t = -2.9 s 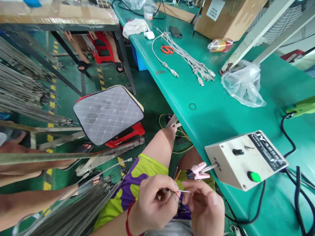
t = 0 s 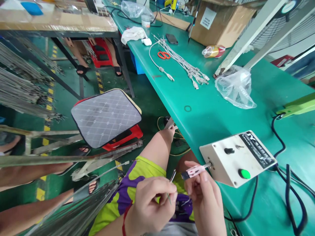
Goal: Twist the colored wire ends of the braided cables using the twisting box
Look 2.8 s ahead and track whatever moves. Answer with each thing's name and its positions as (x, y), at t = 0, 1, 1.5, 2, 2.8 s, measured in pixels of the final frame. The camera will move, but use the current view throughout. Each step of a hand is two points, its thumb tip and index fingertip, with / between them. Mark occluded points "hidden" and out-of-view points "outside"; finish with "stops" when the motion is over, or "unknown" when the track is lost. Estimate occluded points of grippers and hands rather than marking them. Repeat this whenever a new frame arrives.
braided cable with colored wire ends: (169, 190) (173, 177) (169, 179) (173, 198) (171, 181)
left hand: (170, 190)/(175, 195) (173, 177)/(178, 181) (170, 180)/(174, 183) (174, 198)/(177, 202) (171, 181)/(175, 182)
right hand: (198, 170)/(185, 172) (201, 170)/(185, 161) unknown

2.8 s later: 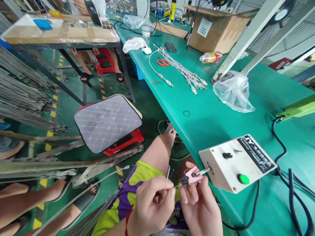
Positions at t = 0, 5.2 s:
left hand: (171, 187)/(174, 187) (171, 194)/(176, 194)

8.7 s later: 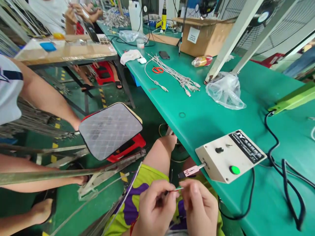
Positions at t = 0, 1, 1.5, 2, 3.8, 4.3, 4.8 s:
braided cable with colored wire ends: (171, 190) (170, 182) (169, 185) (172, 199) (170, 181) (169, 182) (173, 196)
left hand: (171, 189)/(172, 190) (172, 179)/(173, 181) (171, 182)/(173, 184) (171, 199)/(173, 201) (173, 181)/(173, 183) (171, 181)/(172, 184) (172, 197)/(174, 202)
right hand: (189, 181)/(179, 185) (196, 167)/(187, 162) unknown

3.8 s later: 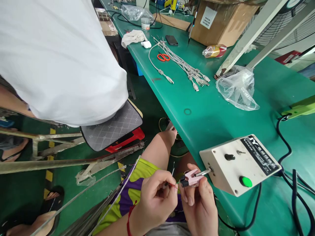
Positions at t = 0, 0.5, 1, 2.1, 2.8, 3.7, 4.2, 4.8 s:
braided cable with colored wire ends: (170, 184) (169, 186) (173, 204) (173, 202) (171, 195) (170, 184) (171, 186) (175, 204)
left hand: (173, 185)/(174, 188) (170, 184)/(172, 189) (172, 205)/(175, 212) (170, 205)/(176, 205) (169, 195)/(172, 195) (173, 182)/(175, 184) (172, 183)/(176, 186) (172, 209)/(178, 209)

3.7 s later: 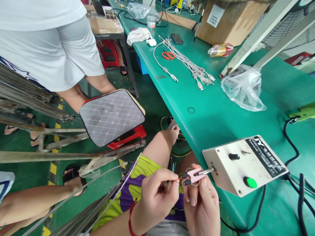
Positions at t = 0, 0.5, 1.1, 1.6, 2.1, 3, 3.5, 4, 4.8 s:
braided cable with colored wire ends: (172, 181) (173, 183) (176, 200) (171, 188) (169, 178) (172, 177) (171, 181) (171, 200) (179, 210)
left hand: (175, 179)/(177, 181) (174, 180)/(178, 183) (174, 205)/(180, 206) (172, 200)/(177, 200) (172, 182)/(175, 182) (175, 181)/(179, 184) (173, 181)/(180, 185) (172, 213)/(177, 211) (174, 220)/(173, 210)

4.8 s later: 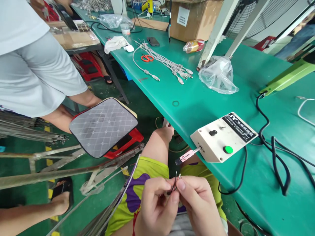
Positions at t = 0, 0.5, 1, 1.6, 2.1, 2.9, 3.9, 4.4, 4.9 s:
braided cable with colored wire ends: hidden hidden (160, 217) (173, 181) (176, 194) (169, 182) (167, 169) (167, 170) (168, 182)
left hand: (171, 195)/(169, 187) (138, 181)/(124, 181) (171, 167)/(167, 164) (171, 180)/(173, 183) (175, 194)/(179, 198) (169, 181)/(171, 185) (170, 166)/(171, 171) (169, 168)/(169, 171) (168, 181)/(169, 182)
right hand: (176, 181)/(167, 194) (119, 196)/(102, 163) (173, 214)/(160, 213) (178, 182)/(176, 187) (186, 194)/(184, 184) (184, 171)/(178, 174) (191, 153)/(180, 150) unknown

